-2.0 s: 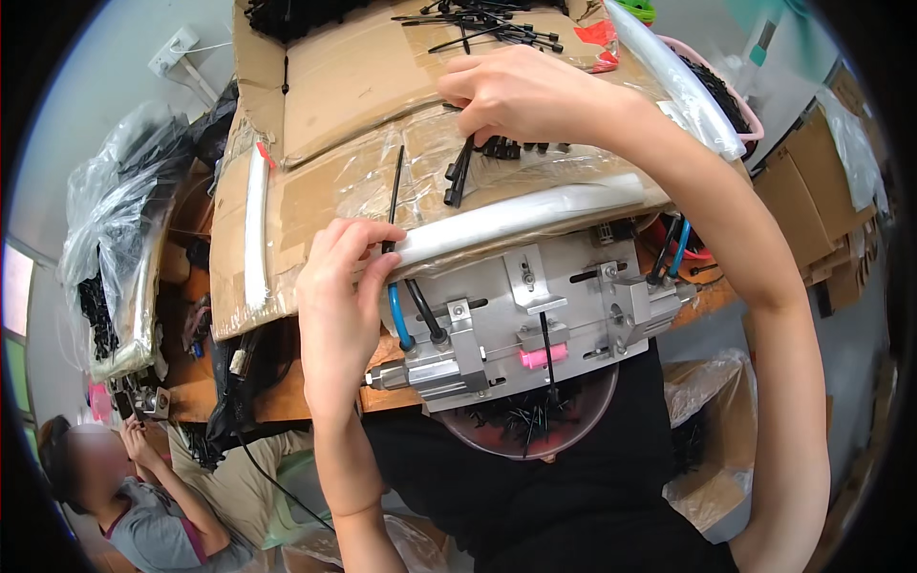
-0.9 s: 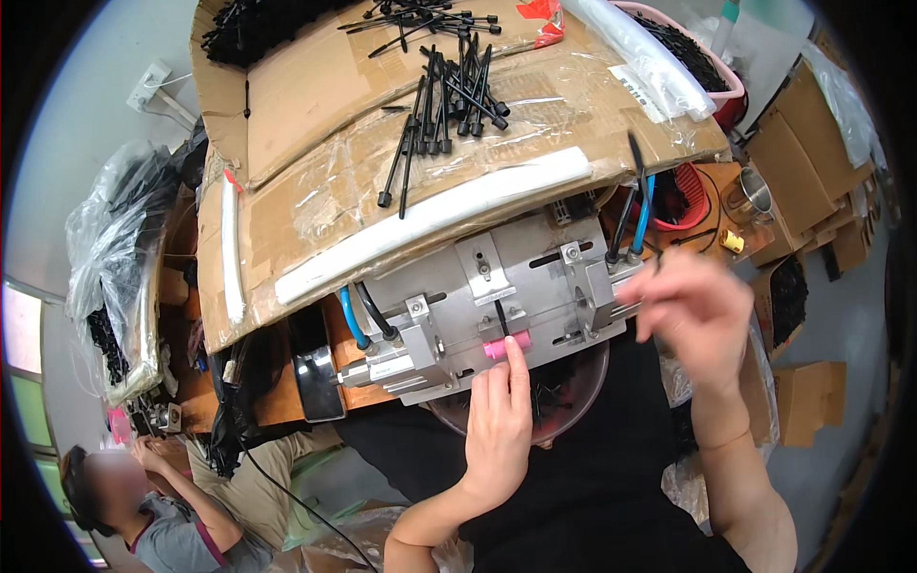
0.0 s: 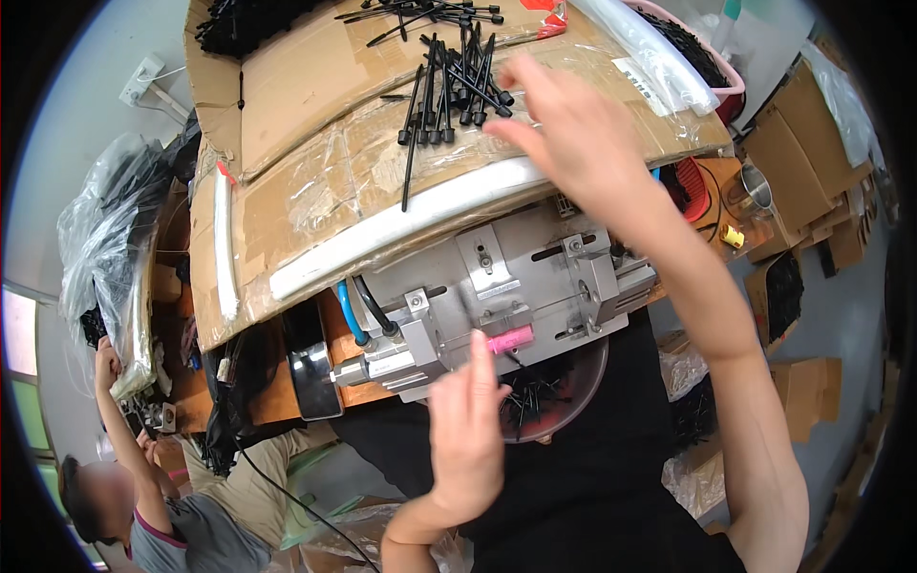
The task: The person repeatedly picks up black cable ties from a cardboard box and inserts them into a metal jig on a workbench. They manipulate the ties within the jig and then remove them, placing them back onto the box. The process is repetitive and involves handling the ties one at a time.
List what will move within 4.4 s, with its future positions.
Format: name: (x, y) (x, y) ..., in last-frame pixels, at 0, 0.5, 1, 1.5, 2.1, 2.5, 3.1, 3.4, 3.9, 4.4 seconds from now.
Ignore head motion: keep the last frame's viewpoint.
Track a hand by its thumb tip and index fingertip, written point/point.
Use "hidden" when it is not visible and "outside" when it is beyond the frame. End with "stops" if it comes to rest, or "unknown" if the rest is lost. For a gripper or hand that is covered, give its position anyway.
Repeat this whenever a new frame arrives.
black cable tie: (452, 218) (504, 308) (517, 333) (517, 333) hidden hidden hidden hidden hidden hidden
black cable tie: (480, 92) (499, 51) (541, 24) (580, 22) (685, 122) (545, 315) (511, 335) hidden hidden hidden
black cable tie: hidden hidden (345, 185) (350, 240) (510, 315) (523, 328) hidden hidden hidden hidden
black cable tie: hidden hidden hidden (365, 174) (365, 174) (365, 174) (470, 274) (512, 315) (521, 352) hidden
black cable tie: hidden hidden hidden hidden hidden hidden hidden (401, 135) (538, 319) (509, 322)
left hand: (492, 395)/(479, 335) (515, 372)/(518, 310) (327, 218)/(323, 191) (353, 251)/(342, 230) (526, 388)/(523, 336) (425, 294)/(432, 248) (433, 391)/(417, 323) (525, 388)/(523, 331) (427, 135)/(433, 99) (414, 155)/(426, 127)
right hand: (500, 125)/(510, 81) (540, 66)/(525, 55) (589, 5)/(554, 12) (618, 20)/(580, 20) (726, 171)/(692, 150) (560, 385)/(554, 336) (534, 325)/(503, 277) (438, 127)/(433, 116) (551, 387)/(542, 342) (537, 385)/(510, 343)

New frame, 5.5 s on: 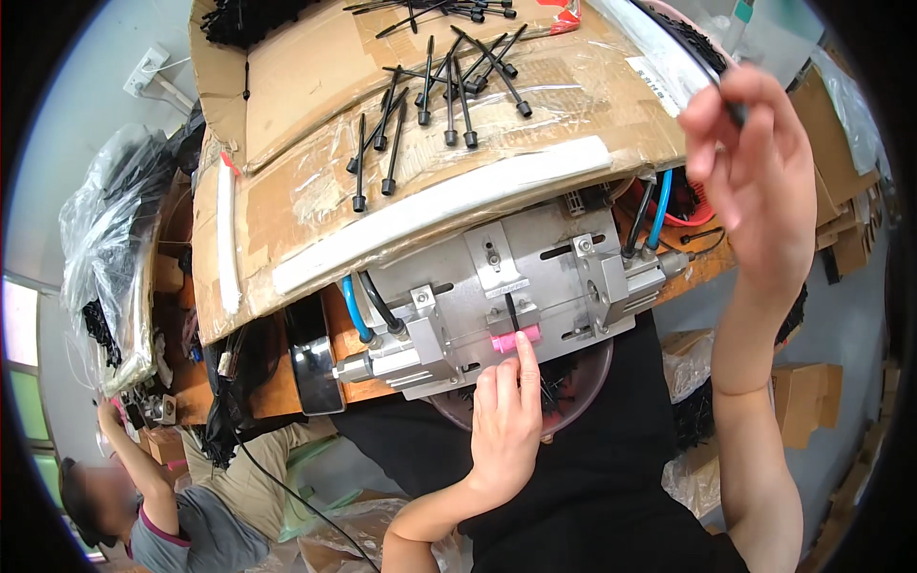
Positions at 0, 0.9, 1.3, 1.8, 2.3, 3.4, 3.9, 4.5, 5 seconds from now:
black cable tie: (695, 60) (513, 333) hidden hidden hidden hidden hidden hidden hidden
black cable tie: (396, 148) (416, 224) (517, 314) hidden hidden hidden hidden hidden hidden
black cable tie: (502, 74) (502, 74) (513, 222) (514, 324) (517, 348) hidden hidden hidden hidden
black cable tie: (360, 165) (360, 165) (360, 165) (346, 153) (480, 320) (513, 338) hidden hidden hidden
black cable tie: (387, 110) (387, 110) (387, 110) (387, 110) (387, 110) (385, 131) (511, 318) hidden hidden
black cable tie: (463, 103) (463, 103) (463, 103) (463, 103) (463, 103) (448, 94) (588, 73) (517, 323) (520, 344)
black cable tie: hidden hidden hidden hidden hidden hidden (418, 138) (455, 154) (452, 161)
left hand: (522, 386)/(521, 335) (451, 328)/(445, 270) (531, 385)/(525, 332) (360, 202)/(359, 184) (508, 403)/(494, 345) (391, 178)/(385, 156) (519, 400)/(519, 344) (469, 164)/(455, 138) (438, 228)/(445, 211)
right hand: (761, 113)/(698, 63) (536, 304)/(535, 253) (537, 87)/(539, 85) (535, 390)/(529, 346) (483, 197)/(495, 148) (474, 137)/(464, 113) (658, 61)/(615, 65) (534, 388)/(523, 344) (555, 382)/(561, 318)

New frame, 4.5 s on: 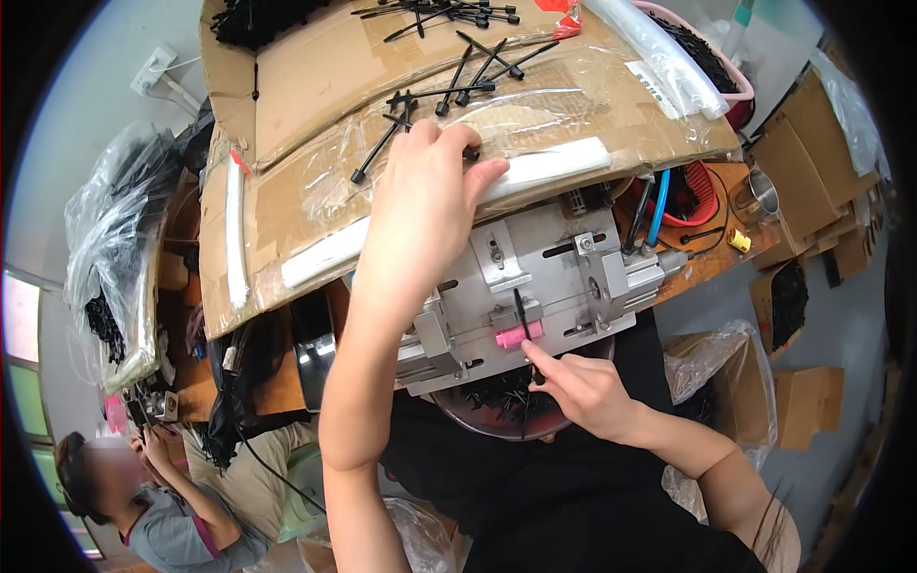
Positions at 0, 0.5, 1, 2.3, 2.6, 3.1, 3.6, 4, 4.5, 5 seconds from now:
black cable tie: (523, 318) (525, 337) hidden hidden hidden hidden hidden hidden hidden hidden
black cable tie: (467, 152) (464, 157) (520, 309) hidden hidden hidden hidden hidden hidden hidden
black cable tie: (435, 131) (435, 131) (435, 131) (500, 313) (514, 308) hidden hidden hidden hidden hidden
black cable tie: (444, 92) (444, 92) (444, 92) (588, 83) (652, 148) (516, 318) hidden hidden hidden hidden
black cable tie: (380, 148) (380, 148) (380, 148) (380, 148) (380, 148) (375, 138) (514, 318) (511, 311) hidden hidden
black cable tie: (519, 63) (519, 63) (519, 63) (519, 63) (519, 63) (519, 63) (498, 81) (599, 140) (517, 311) hidden
black cable tie: (456, 79) (456, 79) (456, 79) (456, 79) (456, 79) (456, 79) (456, 79) (456, 79) (459, 76) (422, 167)
left hand: (479, 162)/(466, 137) (449, 222)/(456, 206) (534, 382)/(527, 334) (518, 392)/(510, 340) (528, 378)/(523, 328) (350, 201)/(358, 178) (520, 401)/(523, 342) (520, 391)/(529, 325) (452, 124)/(460, 108) (432, 251)/(442, 225)
right hand: (538, 384)/(529, 339) (560, 376)/(566, 312) (614, 336)/(615, 289) (602, 145)/(591, 120) (651, 249)/(658, 216) (536, 385)/(526, 341) (513, 77)/(511, 68) (615, 231)/(591, 181) (524, 384)/(522, 333) (512, 132)/(502, 120)

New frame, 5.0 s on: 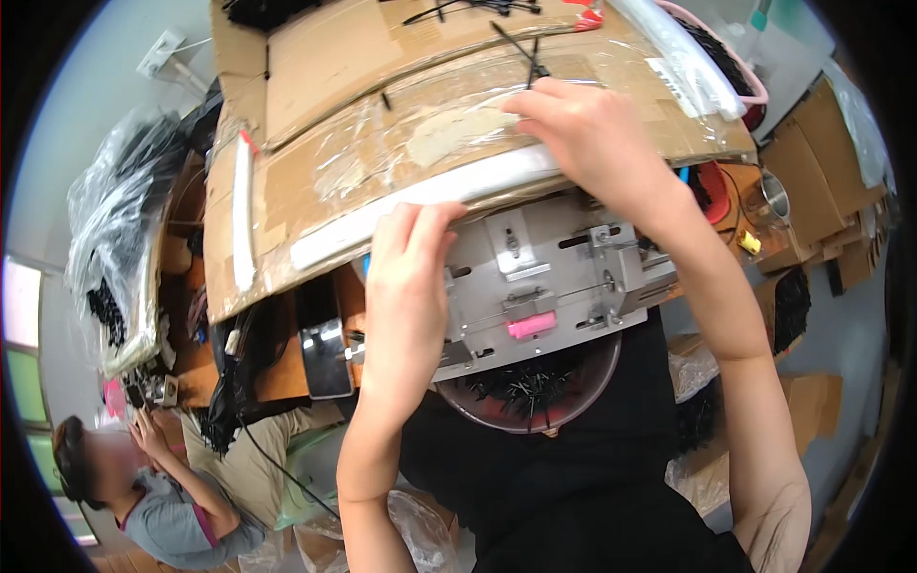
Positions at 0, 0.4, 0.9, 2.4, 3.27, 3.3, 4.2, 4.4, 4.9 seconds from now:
black cable tie: (440, 152) (408, 237) (376, 335) hidden hidden hidden hidden hidden hidden
black cable tie: hidden hidden hidden (544, 35) (530, 312) (527, 314) hidden hidden hidden
black cable tie: hidden hidden hidden (430, 103) (427, 101) (428, 100) (528, 305) (533, 318) hidden
black cable tie: hidden hidden hidden hidden hidden hidden (451, 114) (451, 114) (391, 159)
left hand: (445, 239)/(457, 213) (333, 326)/(338, 303) (358, 355)/(366, 331) (511, 394)/(516, 334) (452, 173)/(444, 146) (448, 161)/(441, 145) (537, 381)/(536, 321) (503, 286)/(506, 226) (362, 223)/(373, 202)
right hand: (530, 121)/(520, 109) (545, 111)/(524, 89) (549, 109)/(539, 95) (612, 52)/(578, 30) (545, 380)/(540, 335) (540, 380)/(533, 337) (587, 370)/(593, 310) (595, 228)/(581, 184) (496, 44)/(483, 46)

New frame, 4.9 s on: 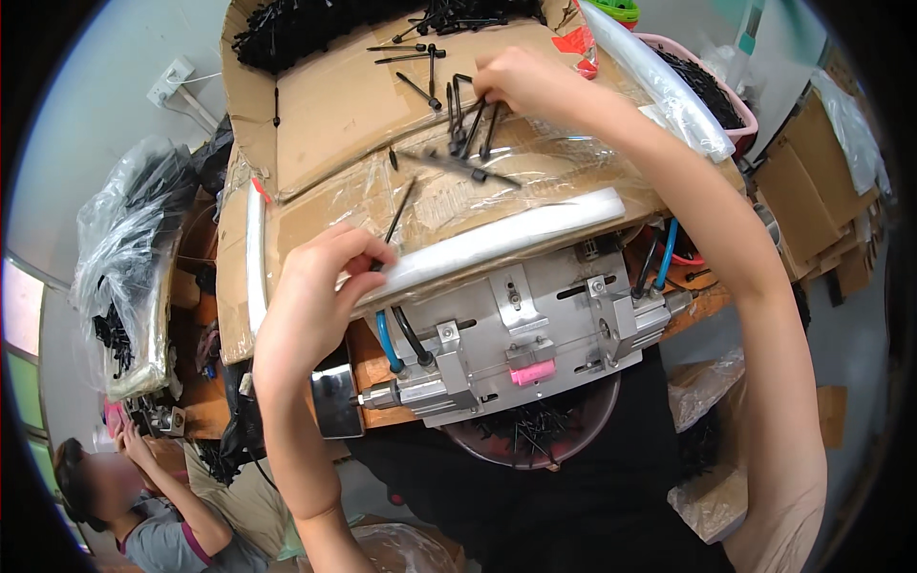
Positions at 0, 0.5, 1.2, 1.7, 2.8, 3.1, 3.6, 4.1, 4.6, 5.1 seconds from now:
black cable tie: (397, 218) (515, 355) (538, 375) hidden hidden hidden hidden hidden hidden hidden
black cable tie: hidden (586, 88) (548, 355) (533, 364) hidden hidden hidden hidden hidden hidden
black cable tie: (476, 170) (476, 170) (476, 170) (416, 223) hidden hidden hidden hidden hidden hidden
black cable tie: hidden (470, 157) (470, 157) (470, 157) (525, 353) (529, 361) hidden hidden hidden hidden
black cable tie: hidden (409, 195) (409, 195) (409, 195) (417, 195) (434, 303) (528, 349) hidden hidden hidden
black cable tie: hidden (505, 165) (505, 165) (505, 165) (505, 165) (505, 165) (514, 155) (529, 358) hidden hidden
black cable tie: hidden (447, 134) (447, 134) (447, 134) (447, 134) (447, 134) (447, 134) (445, 122) (529, 357) (538, 362)
left hand: (371, 278)/(381, 259) (519, 430)/(521, 380) (403, 213)/(428, 185) (407, 321)/(387, 267) (440, 243)/(437, 222) (464, 378)/(464, 331) (536, 420)/(538, 367) (436, 174)/(440, 155) (533, 432)/(537, 380) (502, 303)/(519, 238)
right hand: (494, 96)/(481, 98) (595, 123)/(577, 90) (553, 419)/(555, 378) (563, 376)/(541, 335) (535, 420)/(534, 374) (554, 399)/(535, 354) (533, 208)/(518, 182) (544, 415)/(540, 383) (541, 101)/(538, 64) (577, 113)/(576, 89)

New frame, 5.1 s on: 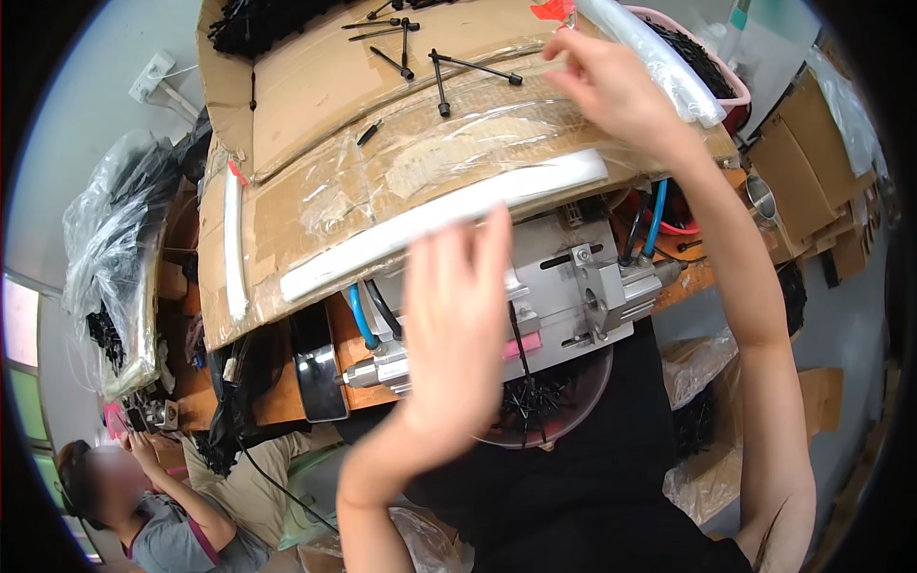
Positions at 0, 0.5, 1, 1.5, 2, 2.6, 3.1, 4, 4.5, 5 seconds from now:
black cable tie: (477, 67) (552, 56) (584, 318) (511, 328) hidden hidden hidden hidden hidden hidden
black cable tie: (438, 83) (457, 263) (505, 326) hidden hidden hidden hidden hidden hidden hidden
bunch of black cable ties: hidden hidden hidden hidden outside outside outside (422, 66) (416, 57) (416, 57)
left hand: (477, 277)/(491, 205) (476, 366)/(467, 296) (519, 401)/(512, 349) (501, 415)/(492, 361) outside/(372, 1) outside outside (354, 52)/(343, 34) (338, 92)/(345, 56) (395, 229)/(398, 202)
right hand: (552, 76)/(550, 52) (579, 64)/(561, 56) (583, 359)/(580, 310) (531, 402)/(517, 349) outside outside outside (453, 22)/(470, 4) (511, 20)/(494, 9) (550, 140)/(538, 124)

